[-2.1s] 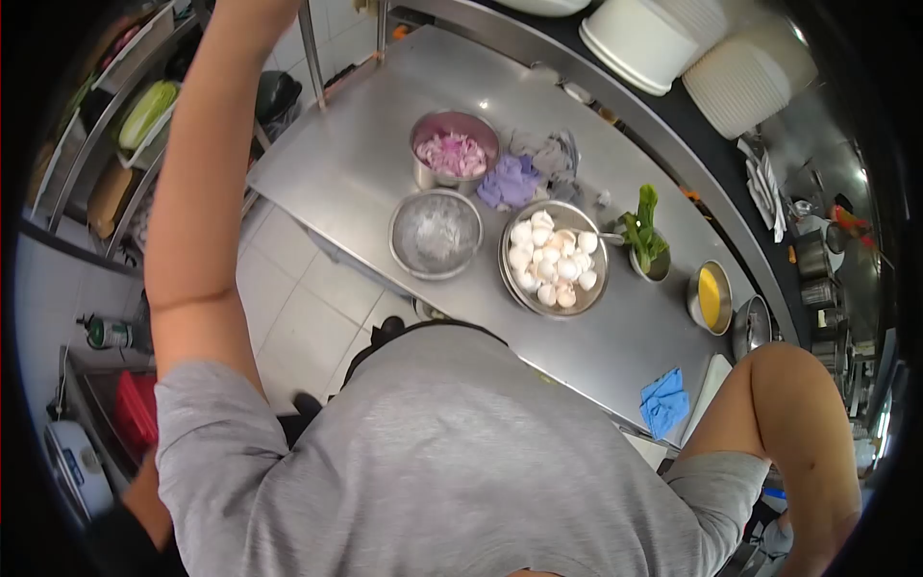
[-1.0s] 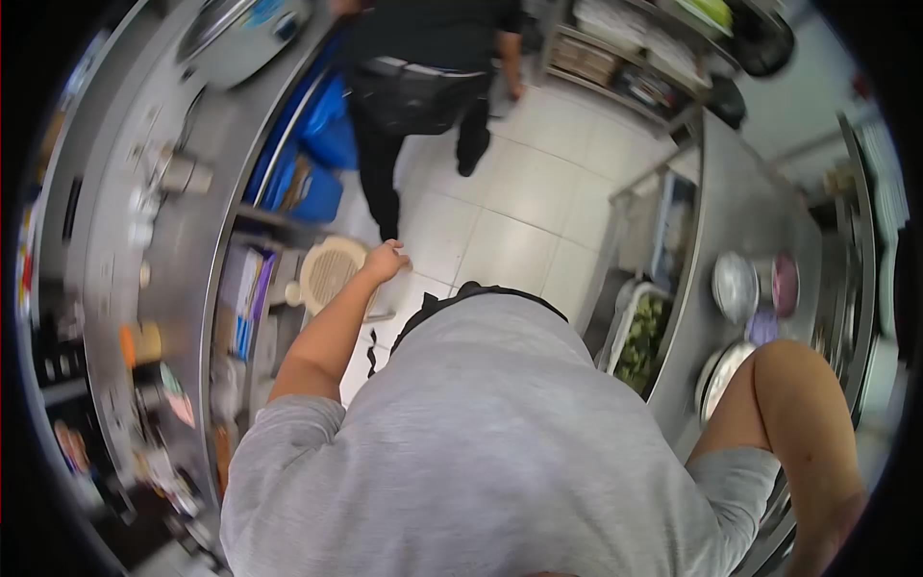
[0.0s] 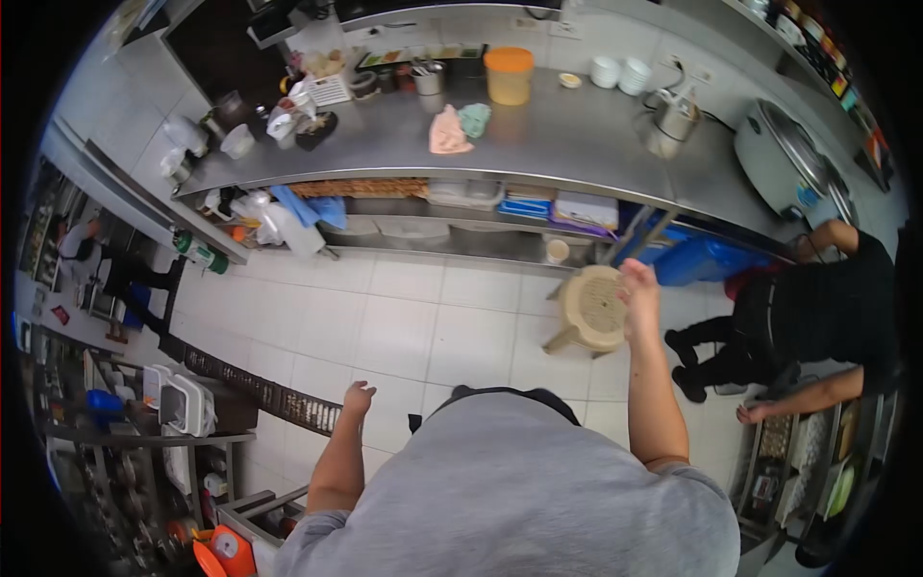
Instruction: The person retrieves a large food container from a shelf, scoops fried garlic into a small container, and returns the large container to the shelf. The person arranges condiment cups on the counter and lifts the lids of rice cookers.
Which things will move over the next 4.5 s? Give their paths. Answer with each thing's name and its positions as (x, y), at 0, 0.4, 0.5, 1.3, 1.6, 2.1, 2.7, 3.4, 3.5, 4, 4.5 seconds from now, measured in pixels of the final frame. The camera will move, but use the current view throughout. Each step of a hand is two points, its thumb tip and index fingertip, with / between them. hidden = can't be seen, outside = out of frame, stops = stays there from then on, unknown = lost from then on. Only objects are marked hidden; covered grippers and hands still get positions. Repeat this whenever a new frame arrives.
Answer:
plastic tub with orange lid: (508, 75) (508, 75) (508, 75) (508, 75) (508, 75) (508, 75) (508, 75) (485, 90) (472, 98) (427, 112) (433, 100)
pink and green cloths: (457, 127) (457, 127) (457, 127) (326, 134) (318, 151) (629, 202) (517, 98) (599, 114) (551, 89) (481, 67) (481, 67)
small white cup of fried garlic: (570, 79) (570, 79) (570, 79) (570, 79) (570, 79) (570, 79) (570, 79) hidden hidden hidden (547, 96)
left hand: (377, 390)/(367, 383) (366, 275)/(365, 272) (368, 249)/(369, 246) (311, 120)/(309, 117) (305, 109)/(308, 108) (363, 118)/(368, 116) (481, 94)/(483, 82) (462, 86)/(461, 89) (447, 96)/(443, 99) (415, 115)/(402, 122) (418, 104)/(406, 109)
right hand: (626, 278)/(630, 263) (504, 154)/(509, 146) (484, 122)/(495, 116) (322, 144)/(319, 147) (303, 161)/(301, 159) (610, 188)/(615, 202) (504, 117)/(510, 111) (591, 122)/(605, 122) (544, 98)/(550, 100) (520, 71)/(524, 66) (549, 101)/(548, 86)

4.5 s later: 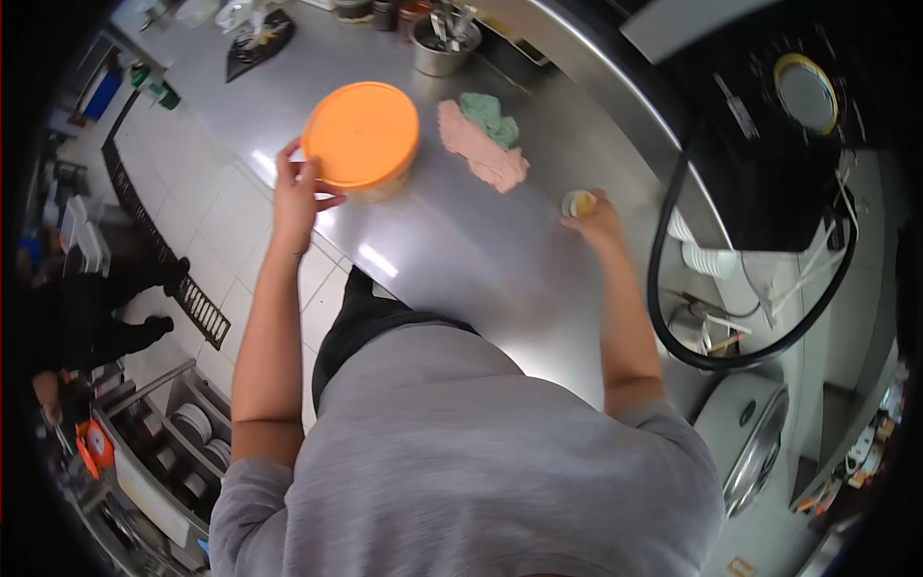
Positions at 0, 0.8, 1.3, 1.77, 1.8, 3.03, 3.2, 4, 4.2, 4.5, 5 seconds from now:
plastic tub with orange lid: (362, 140) (385, 131) (436, 124) stops
small white cup of fried garlic: (580, 203) (522, 229) (292, 63) (323, 18) (326, 15) (350, 30) (339, 25) (291, 1) (289, 3) outside (275, 62)
small white cup of chopped green onions: (570, 208) (512, 232) (287, 76) (318, 23) (318, 21) (323, 19) stops
left hand: (315, 157)/(306, 143) (340, 144)/(330, 130) (332, 128)/(336, 121) (236, 123)/(244, 115) (232, 120)/(240, 113) (341, 50)/(362, 22) (328, 48)/(358, 14) (284, 22)/outside (282, 23)/outside (284, 20)/outside (265, 81)/(294, 55)
right hand: (571, 221)/(595, 191) (514, 255)/(535, 207) (301, 101)/(317, 45) (314, 43)/(339, 16) (316, 41)/(342, 14) (329, 74)/(344, 67) (372, 30)/(354, 32) (344, 16)/(347, 15) (336, 17)/(340, 13) (331, 13)/(336, 11) (340, 51)/(339, 50)

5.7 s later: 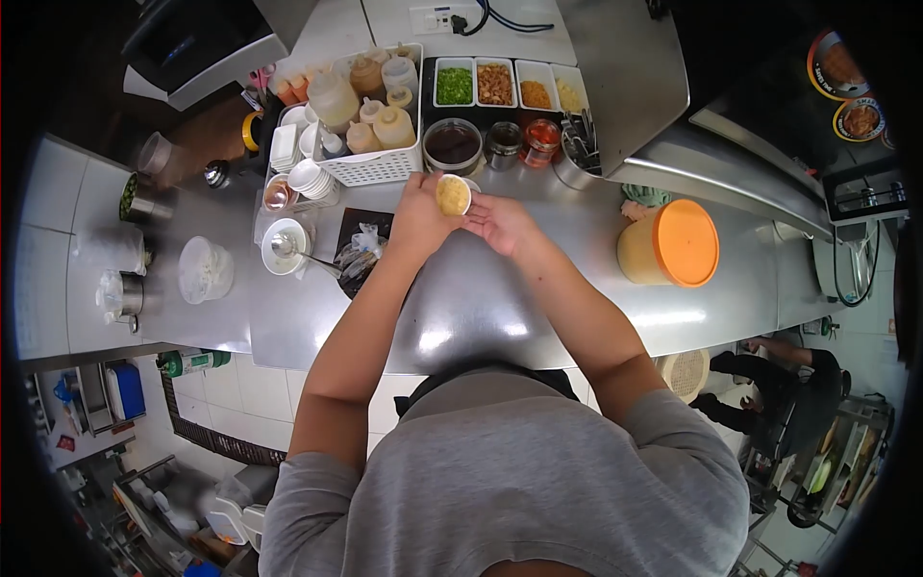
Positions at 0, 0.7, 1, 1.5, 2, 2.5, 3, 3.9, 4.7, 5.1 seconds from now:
pink and green cloths: (640, 201) (640, 201) (640, 201) (616, 225) (509, 453) (647, 283) (521, 294) (532, 322) (423, 360) (372, 333)
tied plastic bag of dark sauce: (363, 250) (363, 250) (363, 250) (363, 250) (363, 250) (363, 250) (363, 250) (363, 250) (337, 393) (296, 460)
small white cup of fried garlic: (453, 195) (475, 236) (537, 226) (505, 299) (432, 380) (534, 228) (534, 219) stops
small white cup of chopped green onions: (473, 189) (473, 189) (473, 189) (473, 189) (473, 189) (473, 189) (453, 202) (446, 209) (407, 207) (407, 207)
left hand: (461, 220)/(439, 175) (473, 258)/(473, 213) (523, 240)/(539, 206) (511, 321)/(508, 275) (461, 395)/(422, 360) (545, 251)/(527, 211) (466, 212)/(439, 194) (440, 236)/(430, 203) (311, 406)/(300, 408) (269, 492)/(257, 499)
right hand: (475, 189)/(461, 193) (545, 194)/(542, 192) (630, 256)/(629, 249) (591, 230)/(600, 214) (506, 426)/(492, 427) (641, 297)/(647, 270) (504, 297)/(502, 270) (515, 335)/(527, 317) (370, 374)/(361, 367) (389, 297)/(384, 249)

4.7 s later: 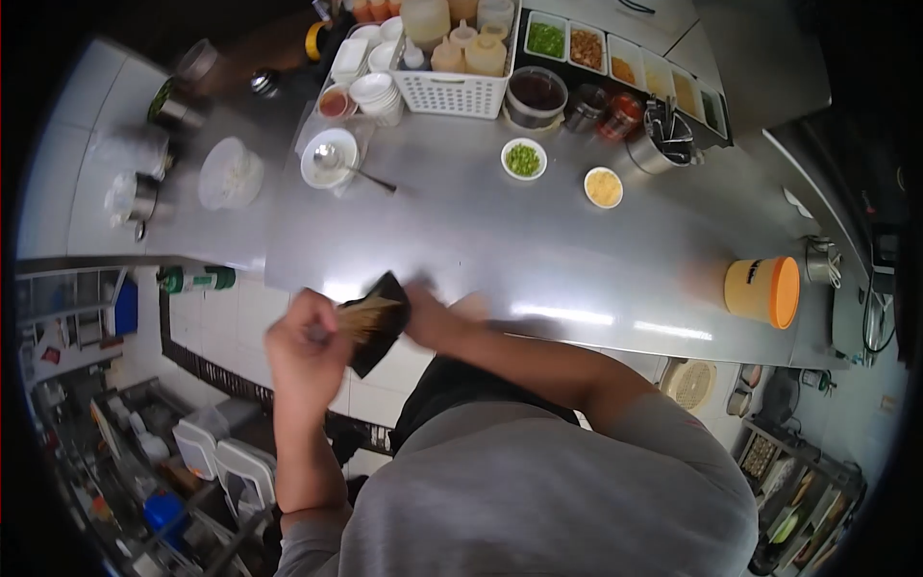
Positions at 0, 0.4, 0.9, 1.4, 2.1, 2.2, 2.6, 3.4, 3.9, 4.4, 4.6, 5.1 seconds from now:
pink and green cloths: (459, 309) (414, 266) (414, 266) (509, 256) (402, 401) (404, 324) (565, 372) (550, 260) (550, 260) (550, 260) (553, 259) (737, 384)
tied plastic bag of dark sauce: (366, 323) (298, 390) (310, 384) (320, 378) (316, 396) (312, 404) (342, 385) (436, 223) (429, 213) stops
left hand: (338, 331)/(326, 330) (260, 432)/(244, 439) unknown
right hand: (398, 313)/(388, 304) (442, 230)/(449, 176) (434, 196)/(444, 162) (515, 234)/(508, 220) (388, 386)/(373, 381) (401, 319)/(386, 311) (557, 388)/(560, 378) (590, 390)/(604, 364) (651, 483)/(654, 480) (669, 473)/(668, 470) (640, 483)/(638, 483) (688, 468)/(686, 467)

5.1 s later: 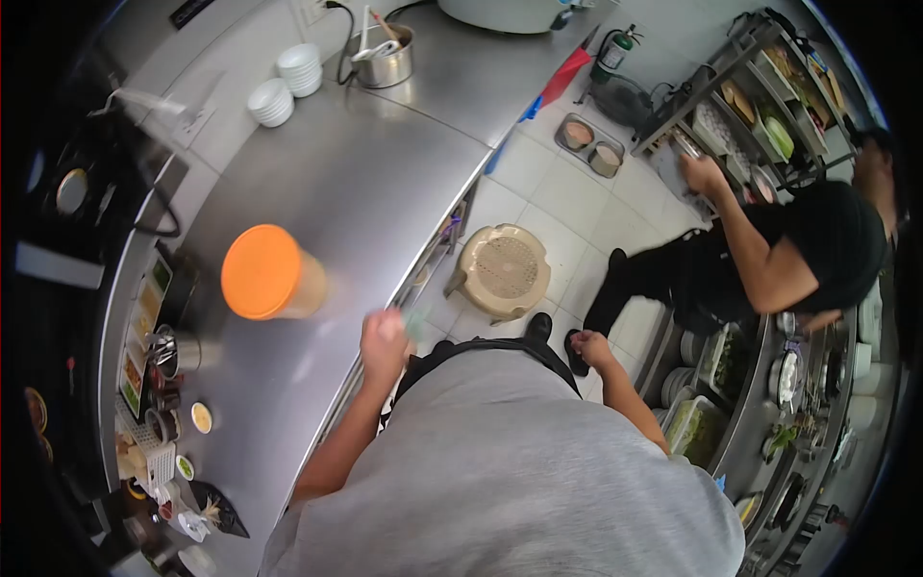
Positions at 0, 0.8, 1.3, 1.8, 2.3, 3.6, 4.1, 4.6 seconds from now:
pink and green cloths: (399, 326) (482, 137) (449, 63) (547, 46) (504, 56) (497, 61) (546, 260) (574, 224)
steel rice cooker lid with pale handle: hidden hidden outside outside outside outside (548, 6) (431, 147)
left hand: (400, 328)/(391, 314) (492, 139)/(466, 123) (459, 60)/(434, 51) (563, 59)/(548, 42) (510, 58)/(491, 48) (503, 63)/(487, 54) (546, 253)/(543, 265) (579, 224)/(572, 245)
right hand: (571, 344)/(571, 342) (684, 330)/(683, 336) (644, 196)/(642, 199) (601, 89)/(599, 94) outside outside outside (403, 133)/(383, 139)

